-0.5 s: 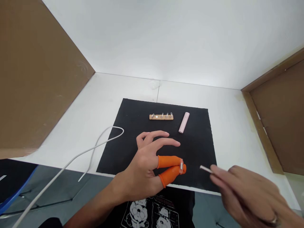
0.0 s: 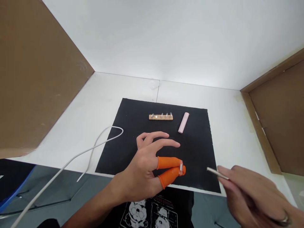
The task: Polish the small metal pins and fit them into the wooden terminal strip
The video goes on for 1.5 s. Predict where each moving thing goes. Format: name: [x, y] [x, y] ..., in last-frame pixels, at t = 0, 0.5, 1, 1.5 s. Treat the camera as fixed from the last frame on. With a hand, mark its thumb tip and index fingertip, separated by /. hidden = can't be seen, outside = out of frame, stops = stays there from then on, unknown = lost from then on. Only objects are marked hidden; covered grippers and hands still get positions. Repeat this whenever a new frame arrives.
thin white polishing stick: [218, 174] [187, 194] [189, 193] [201, 163]
right hand: [217, 176]/[210, 175] [206, 185]/[197, 183] [205, 183]/[196, 181] [209, 166]/[204, 166]

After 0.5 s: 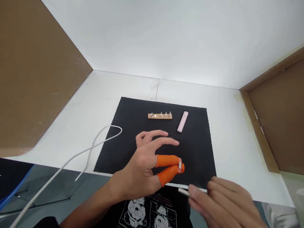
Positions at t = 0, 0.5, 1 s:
thin white polishing stick: [186, 193] [188, 192] [201, 162]
right hand: [205, 183]/[196, 182] [204, 181]/[195, 180] [208, 165]/[203, 165]

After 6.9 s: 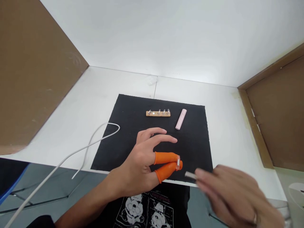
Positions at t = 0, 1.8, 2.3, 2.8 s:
thin white polishing stick: [192, 176] [198, 163] [188, 177] [178, 193]
right hand: [204, 173]/[198, 171] [202, 165]/[195, 160] unknown

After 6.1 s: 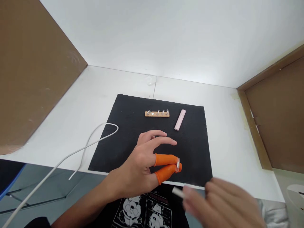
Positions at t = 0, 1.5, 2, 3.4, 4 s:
small metal pin with clear tip: [178, 165] [177, 165] [176, 164] [155, 113] [154, 112]
thin white polishing stick: hidden [198, 163] [190, 173] [180, 149] [178, 148]
left hand: [173, 162]/[179, 167] [172, 162]/[178, 166] [173, 162]/[177, 166] [152, 115]/[155, 114] [154, 116]/[155, 112]

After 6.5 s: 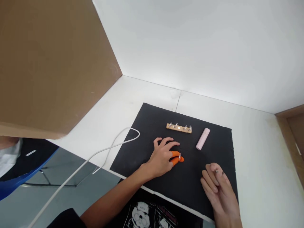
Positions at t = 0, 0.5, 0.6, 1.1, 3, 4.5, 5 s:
small metal pin with clear tip: [180, 157] [180, 157] [181, 158] [206, 91] [228, 89] [230, 95] [226, 96]
thin white polishing stick: hidden hidden hidden [240, 98] [259, 93] hidden hidden
left hand: [177, 157]/[180, 158] [179, 158]/[180, 159] [180, 158]/[180, 160] [203, 92]/[207, 94] [228, 87]/[235, 90] [236, 95]/[238, 98] [234, 95]/[233, 98]
right hand: [216, 165]/[209, 173] [215, 135]/[212, 141] [210, 135]/[206, 140] [242, 97]/[237, 102] [253, 103]/[258, 86] unknown

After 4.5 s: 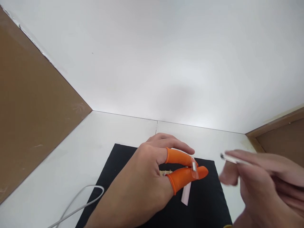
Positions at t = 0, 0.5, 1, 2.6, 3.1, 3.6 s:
small metal pin with clear tip: [194, 167] [190, 165] [193, 168] [193, 167] [196, 186] outside
thin white polishing stick: hidden hidden [227, 198] hidden outside hidden
left hand: [200, 169]/[203, 177] [198, 169]/[199, 172] [199, 171]/[200, 177] [196, 170]/[199, 177] [208, 195]/[203, 200] outside

